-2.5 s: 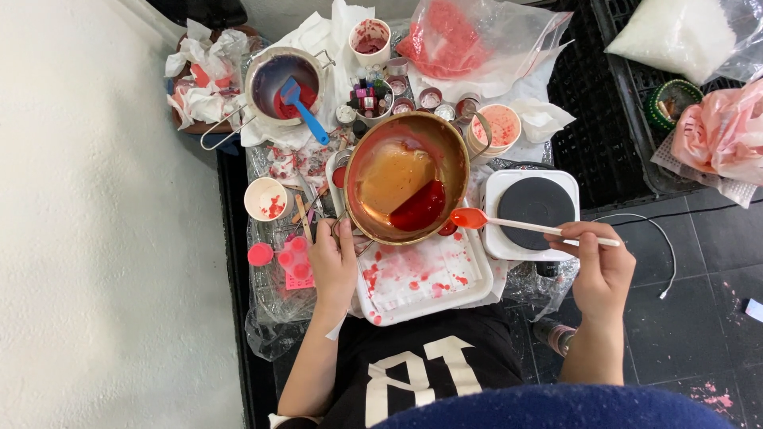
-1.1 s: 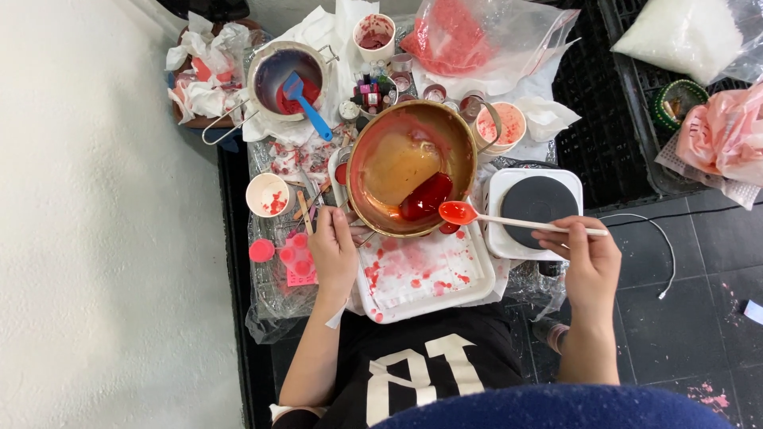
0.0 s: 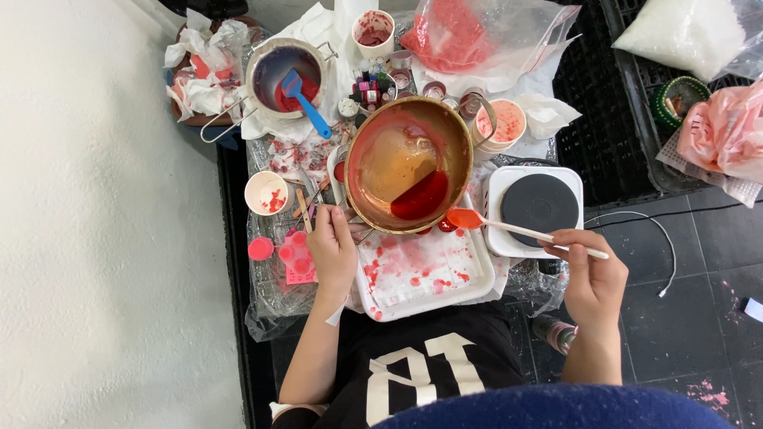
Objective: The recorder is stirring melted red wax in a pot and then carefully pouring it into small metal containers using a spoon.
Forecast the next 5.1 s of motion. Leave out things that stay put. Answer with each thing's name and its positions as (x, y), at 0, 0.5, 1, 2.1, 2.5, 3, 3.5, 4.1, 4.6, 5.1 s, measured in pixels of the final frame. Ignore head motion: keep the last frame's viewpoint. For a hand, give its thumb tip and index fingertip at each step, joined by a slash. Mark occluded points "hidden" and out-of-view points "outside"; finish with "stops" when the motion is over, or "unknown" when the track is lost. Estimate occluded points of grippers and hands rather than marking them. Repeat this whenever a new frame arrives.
brass two-handled pot: (409, 164) (399, 163) (393, 161) (321, 172) (312, 169) stops
long white plastic spoon: (526, 232) (524, 231) (525, 224) (414, 192) (415, 187) (444, 180) (469, 184) (466, 192) (457, 201) (475, 191)
left hand: (339, 209)/(346, 217) (330, 209)/(337, 217) (337, 224)/(334, 231) (298, 253)/(294, 258) stops
right hand: (577, 242)/(559, 236) (574, 239)/(557, 233) (575, 223)/(558, 223) (453, 181)/(444, 183) (462, 170)/(452, 173) (496, 165)/(482, 171) (522, 171)/(507, 176) (511, 182)/(499, 185) (495, 202)/(486, 200) (515, 189)/(506, 187)

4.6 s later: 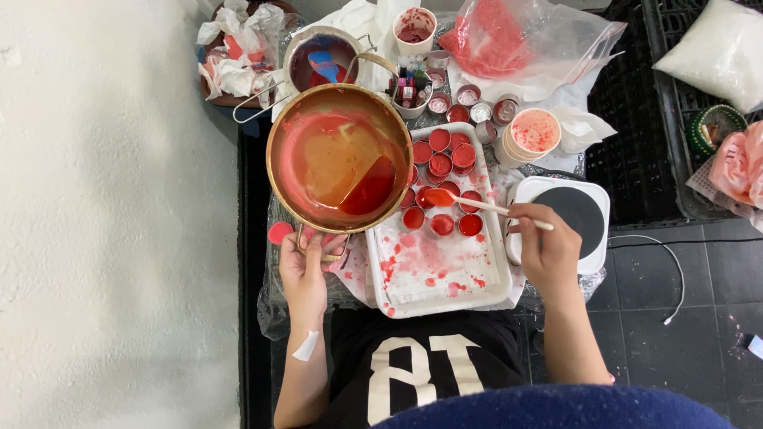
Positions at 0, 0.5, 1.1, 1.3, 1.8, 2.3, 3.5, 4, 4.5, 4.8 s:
brass two-handled pot: (340, 158) (342, 160) (346, 159) (350, 159) (363, 158) (363, 158) (353, 159) (353, 160) (347, 161) (344, 160)
long white plastic spoon: (486, 206) (505, 199) (434, 190) (448, 188) (487, 188) (500, 190) (496, 195) (464, 180) (428, 193) (447, 186)
left hand: (314, 238)/(310, 245) (317, 241)/(312, 245) (320, 240)/(316, 245) (324, 240)/(319, 245) (335, 236)/(333, 231) (334, 236)/(330, 240) (325, 237)/(323, 239) (325, 239)/(321, 244) (321, 241)/(315, 246) (319, 240)/(314, 246)
right hand: (525, 212)/(516, 208) (547, 200)/(538, 197) (471, 185)/(467, 183) (496, 177)/(484, 176) (541, 179)/(526, 183) (555, 180)/(540, 182) (536, 194)/(529, 192) (517, 179)/(504, 179) (472, 176)/(465, 177) (495, 173)/(485, 174)

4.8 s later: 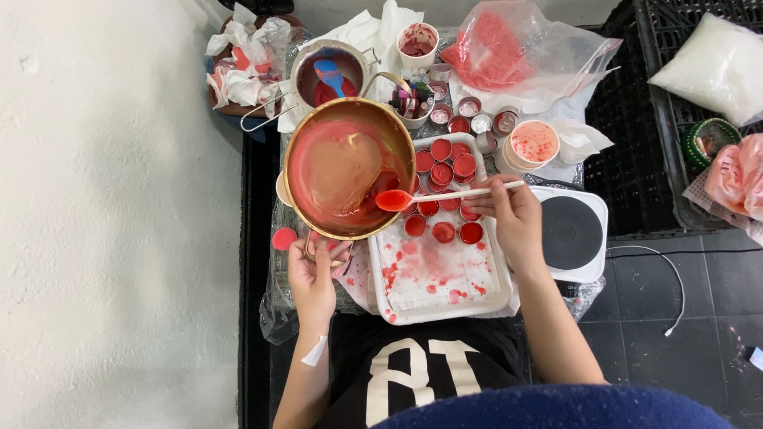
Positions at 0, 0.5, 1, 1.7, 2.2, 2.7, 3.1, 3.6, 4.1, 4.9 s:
long white plastic spoon: (449, 195) (474, 195) (481, 197) (469, 197) (460, 199) (488, 192) (445, 188) (429, 199) (468, 199) (468, 198)
right hand: (497, 183)/(487, 184) (525, 182)/(512, 184) (531, 185)/(517, 188) (508, 189)/(500, 190) (490, 207)/(487, 201) (536, 189)/(526, 188) (489, 193)/(482, 188) (474, 186)/(465, 187) (517, 188)/(506, 192) (507, 193)/(500, 194)

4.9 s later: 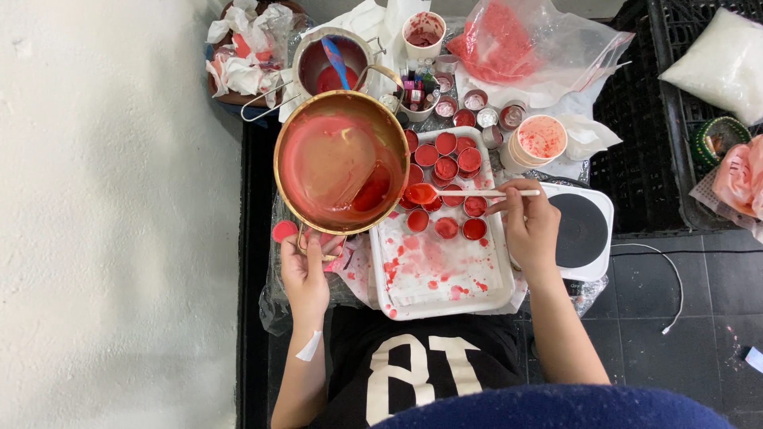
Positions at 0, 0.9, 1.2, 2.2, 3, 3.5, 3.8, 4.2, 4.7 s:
brass two-handled pot: (342, 162) (330, 160) (333, 158) (406, 149) stops
long white plastic spoon: (471, 193) (487, 188) (492, 182) (484, 187) (530, 187) (531, 187) (531, 186) (528, 187) (526, 190)
left hand: (313, 238)/(311, 245) (306, 238)/(307, 242) (311, 239)/(311, 245) (365, 229)/(361, 230) (369, 222)/(363, 227) stops
right hand: (511, 189)/(504, 190) (535, 186)/(524, 186) (553, 177)/(539, 182) (536, 177)/(524, 181) (588, 178)/(573, 182) (584, 180)/(571, 182) (580, 181)/(568, 183) (577, 182)/(567, 185) (572, 186)/(562, 188)

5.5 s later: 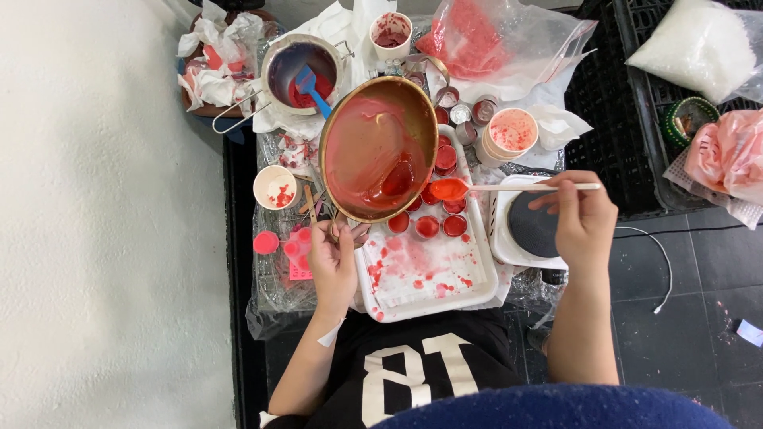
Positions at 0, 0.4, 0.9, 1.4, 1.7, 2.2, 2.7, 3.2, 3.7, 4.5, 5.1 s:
brass two-handled pot: (378, 150) (397, 150) (424, 152) (436, 152) stops
long white plastic spoon: (514, 187) (480, 170) (481, 194) (521, 191) (539, 195) (547, 203) (542, 207) (532, 210) (516, 183) (523, 192) (531, 208)
left hand: (347, 229)/(343, 230) (359, 229)/(356, 232) (376, 228)/(375, 232) (388, 228)/(383, 231) (389, 228)/(384, 229) (391, 227)/(386, 227) (388, 228)/(383, 230) stops
right hand: (562, 181)/(552, 180) (518, 176)/(512, 173) (534, 179)/(520, 183) (576, 179)/(564, 183) (595, 188)/(583, 191) (598, 199)/(586, 203) (594, 206)/(581, 206) (572, 215)/(563, 214) (560, 192)/(550, 191) (578, 185)/(563, 188) (581, 212)/(571, 210)

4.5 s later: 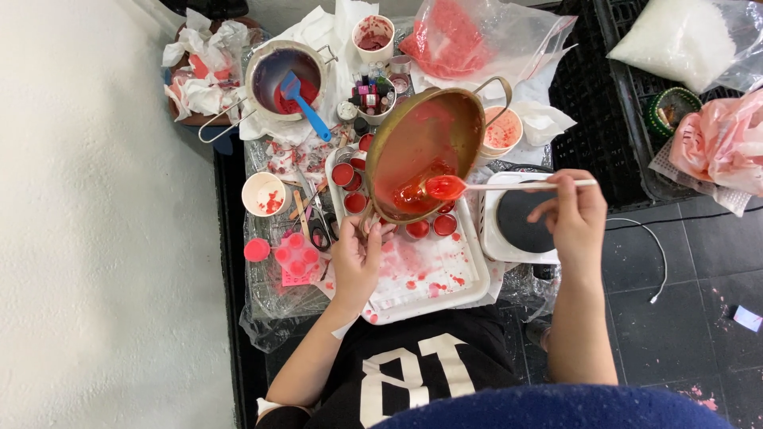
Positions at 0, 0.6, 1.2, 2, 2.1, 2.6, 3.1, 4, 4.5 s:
brass two-handled pot: (424, 155) (422, 154) (415, 153) (416, 147) (413, 145) (413, 145) (412, 148) (364, 142) (352, 148)
long white plastic spoon: (510, 186) (518, 201) (516, 207) (487, 187) (473, 193) (451, 211) (508, 201) (495, 214) (492, 215)
left hand: (378, 227)/(374, 229) (373, 225)/(369, 227) (368, 224)/(364, 226) (370, 224)/(368, 224) (370, 224)/(367, 224) (378, 222)/(373, 223) (372, 223)/(368, 224) (330, 228)/(326, 231) (322, 234)/(319, 237)
right hand: (563, 177)/(549, 181) (567, 203)/(556, 202) (558, 213)/(553, 210) (522, 204)/(517, 202) (508, 213)/(503, 213) (498, 216)/(486, 218) (560, 202)/(545, 206) (529, 227)/(524, 225) (520, 230)/(520, 228)

